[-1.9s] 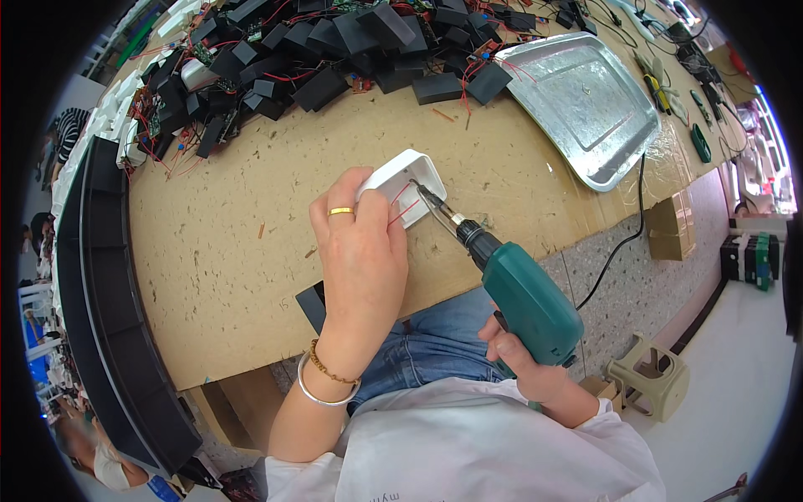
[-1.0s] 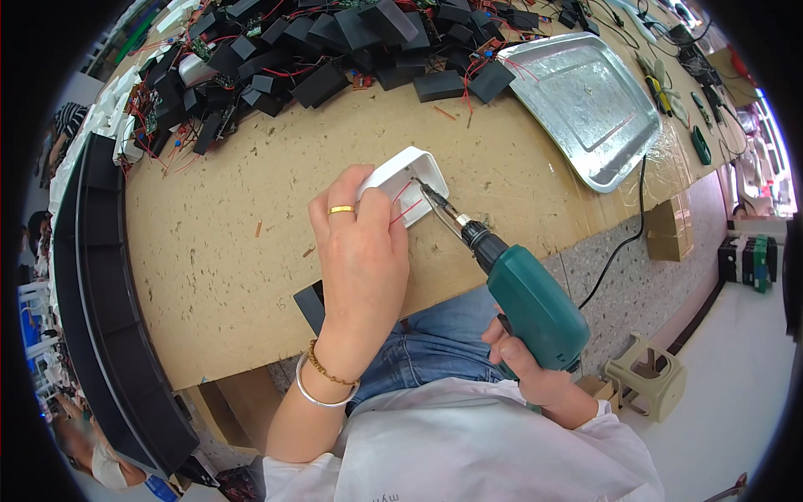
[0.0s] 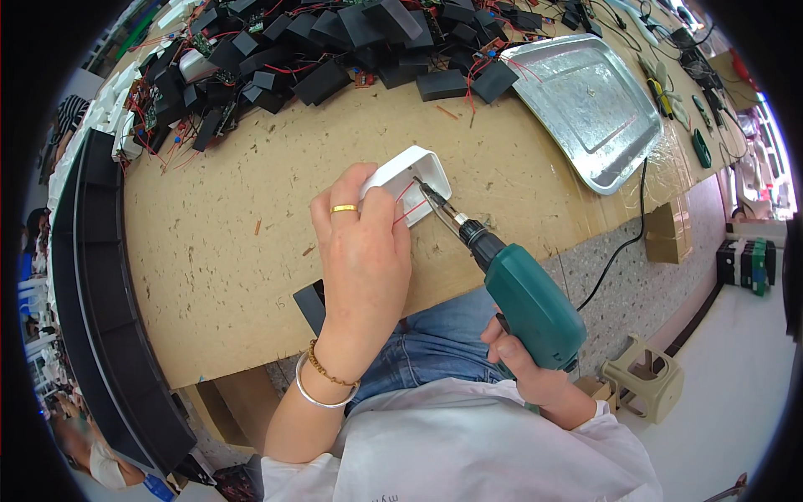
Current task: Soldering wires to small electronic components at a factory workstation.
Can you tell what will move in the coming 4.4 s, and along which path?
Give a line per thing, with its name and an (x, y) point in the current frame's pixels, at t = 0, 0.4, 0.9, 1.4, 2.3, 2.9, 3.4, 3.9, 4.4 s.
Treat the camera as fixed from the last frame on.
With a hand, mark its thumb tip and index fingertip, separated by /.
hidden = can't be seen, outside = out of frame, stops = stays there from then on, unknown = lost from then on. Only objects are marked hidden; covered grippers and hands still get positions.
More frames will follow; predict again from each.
green soldering gun: (528, 296) (531, 301) (530, 299) (527, 293) (537, 301) (525, 294) (528, 295) (541, 307) (594, 344)
right hand: (489, 341)/(499, 315) (490, 348)/(498, 316) (490, 346)/(499, 317) (488, 341)/(498, 316) (496, 344)/(503, 310) (485, 342)/(493, 319) (488, 338)/(494, 308) (494, 352)/(501, 301) (552, 407)/(537, 324)

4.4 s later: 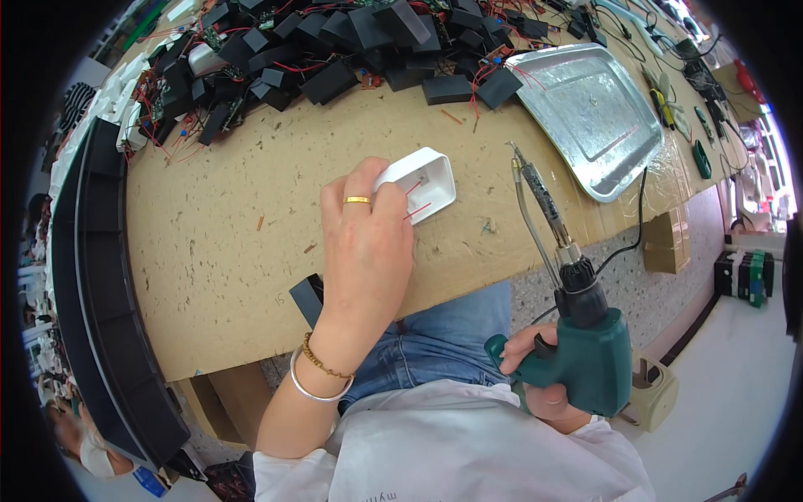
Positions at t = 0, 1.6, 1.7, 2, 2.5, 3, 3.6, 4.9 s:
green soldering gun: (591, 349) (584, 316) (584, 316) (576, 317) (566, 321) (549, 324) (529, 297) (577, 336)
left hand: (393, 217)/(394, 203) (406, 198)/(398, 192) (405, 199)/(399, 192) (402, 197)/(399, 187) (404, 201)/(400, 191) (405, 203)/(405, 187) (405, 203)/(404, 184) unknown
right hand: (548, 409)/(535, 328) (568, 376)/(529, 292) (568, 376)/(529, 292) (558, 380)/(523, 295) (551, 383)/(512, 300) (530, 378)/(504, 303) (504, 343)/(492, 286) (547, 400)/(529, 314)

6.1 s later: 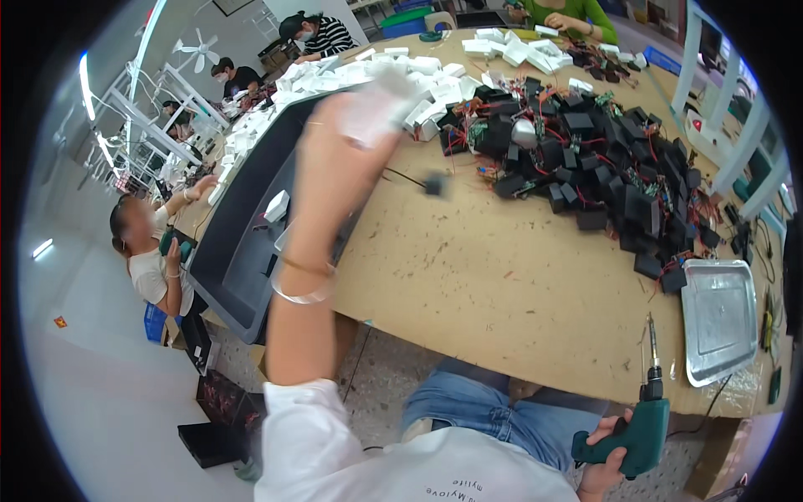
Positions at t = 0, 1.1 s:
green soldering gun: (645, 429) (634, 387)
white plastic housing: (379, 107) (296, 177)
left hand: (396, 141)/(366, 118) (438, 117)/(421, 111)
right hand: (621, 448)/(630, 409) (609, 410)/(611, 378)

